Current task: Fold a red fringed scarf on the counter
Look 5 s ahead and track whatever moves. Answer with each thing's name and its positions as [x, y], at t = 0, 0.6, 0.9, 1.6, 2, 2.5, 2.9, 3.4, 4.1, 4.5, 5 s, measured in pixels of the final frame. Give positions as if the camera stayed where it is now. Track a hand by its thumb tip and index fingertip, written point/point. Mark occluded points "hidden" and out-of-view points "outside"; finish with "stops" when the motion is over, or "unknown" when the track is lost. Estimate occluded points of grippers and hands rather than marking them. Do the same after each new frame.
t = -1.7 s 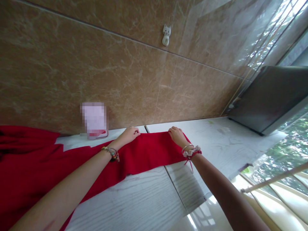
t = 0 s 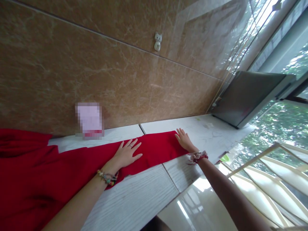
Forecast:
red scarf: [91, 166] [90, 165] [87, 167] [79, 161] [83, 167] [78, 170] [82, 164] [85, 162] [89, 165] stops
left hand: [141, 154]/[141, 143] [138, 154]/[140, 145] [124, 143]/[124, 140] [102, 131]/[100, 134] [107, 138]/[104, 138] [116, 145]/[116, 143] [131, 156]/[135, 146] [139, 160]/[142, 148] [151, 160]/[156, 153] [144, 157]/[157, 150] [142, 161]/[159, 156]
right hand: [174, 136]/[173, 131] [183, 145]/[179, 139] [160, 136]/[155, 134] [164, 125]/[163, 126] [152, 131]/[150, 132] [152, 147]/[150, 139] unknown

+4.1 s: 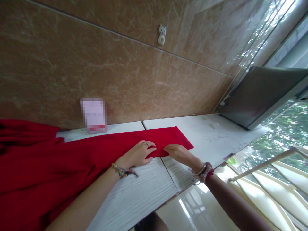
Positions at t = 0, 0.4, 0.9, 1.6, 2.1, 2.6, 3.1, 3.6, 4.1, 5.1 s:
red scarf: [91, 157] [90, 156] [91, 156] [89, 156] [92, 156] [93, 155] [94, 155] [93, 154] [95, 154] [71, 165]
left hand: [151, 157]/[157, 150] [145, 153]/[158, 147] [143, 157]/[160, 154] [155, 160]/[159, 153] [155, 162]/[159, 154] [153, 155]/[155, 148] [153, 151]/[156, 145] [150, 151]/[150, 142] [150, 151]/[150, 142] [131, 160]/[131, 149]
right hand: [167, 152]/[162, 152] [171, 146]/[167, 145] [171, 150]/[168, 152] [170, 144]/[170, 137] [170, 148]/[171, 138] [156, 143]/[154, 136] [174, 131]/[174, 126] [174, 132]/[171, 128] [184, 144]/[179, 139] [159, 146]/[154, 140]

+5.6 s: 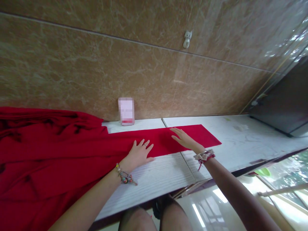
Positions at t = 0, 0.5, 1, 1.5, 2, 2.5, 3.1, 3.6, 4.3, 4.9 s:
red scarf: [108, 149] [106, 147] [107, 144] [107, 145] [107, 144] [104, 142] [104, 143] stops
left hand: [153, 158]/[153, 146] [134, 156]/[142, 149] [136, 149]/[139, 147] [135, 152]/[139, 147] [127, 152]/[136, 138] [113, 150]/[123, 143] [105, 148]/[119, 145] [112, 158]/[120, 158] [124, 160]/[134, 155] [127, 151]/[131, 149]
right hand: [171, 137]/[168, 130] [151, 144]/[147, 138] [149, 160]/[142, 146] [149, 159]/[143, 145] [154, 142]/[147, 140] [154, 146]/[147, 144] [155, 147]/[147, 146] [157, 156]/[149, 154] [151, 162]/[143, 152] [144, 163]/[139, 152]

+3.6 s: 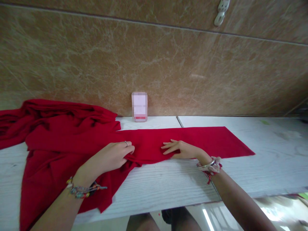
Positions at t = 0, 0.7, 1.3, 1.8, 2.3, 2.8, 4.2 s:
left hand: [122, 155]/[130, 156] [134, 159]/[144, 156] [138, 150]/[142, 149] [135, 152]/[141, 154] [135, 157]/[142, 159] [141, 167]/[143, 168] [144, 157]/[149, 145]
right hand: [170, 159]/[161, 156] [163, 166]/[154, 153] [155, 166]/[150, 153] [164, 149]/[158, 149] [166, 153]/[161, 155] [163, 152]/[161, 155] [137, 128]/[136, 128]

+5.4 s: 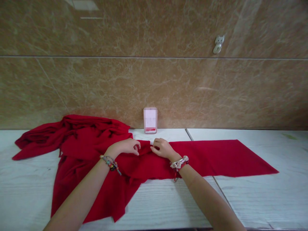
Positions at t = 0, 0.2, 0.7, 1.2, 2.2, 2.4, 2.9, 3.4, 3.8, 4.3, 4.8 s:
red scarf: [132, 159] [133, 159] [131, 158] [132, 159] [131, 161] [131, 161] [129, 156] stops
left hand: [137, 155]/[140, 152] [133, 155]/[138, 151] [132, 149]/[136, 146] [134, 150]/[139, 144] [147, 160]/[148, 145] [144, 178]/[151, 149] [142, 178]/[149, 147] [141, 175]/[149, 147] [159, 162]/[156, 147] [157, 170]/[155, 148] [156, 170]/[155, 148]
right hand: [151, 148]/[154, 151] [150, 149]/[151, 150] [153, 144]/[150, 145] [155, 143]/[152, 143] [155, 143]/[154, 137] [155, 144]/[155, 139] [155, 171]/[158, 158] [164, 174]/[159, 172] [164, 169]/[162, 160] [162, 160]/[162, 149] [202, 148]/[197, 146]

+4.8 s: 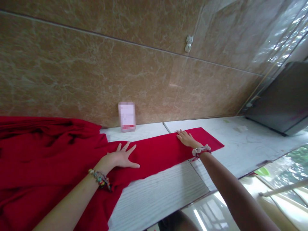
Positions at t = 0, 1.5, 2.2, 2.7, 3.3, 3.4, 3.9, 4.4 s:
red scarf: [103, 159] [130, 156] [101, 161] [102, 161] [107, 165] [109, 166] [111, 164] [109, 167]
left hand: [139, 169]/[136, 146] [146, 158]/[144, 146] [147, 156]/[144, 145] [129, 150]/[128, 141] [129, 152]/[128, 141] [128, 156]/[128, 143] [85, 191]/[96, 174] [64, 206]/[81, 199]
right hand: [179, 138]/[174, 137] [187, 148]/[181, 142] [169, 144]/[166, 139] [144, 151]/[141, 146] [143, 180]/[132, 163] [146, 176]/[133, 163] [143, 178]/[134, 169] [143, 178]/[129, 170]

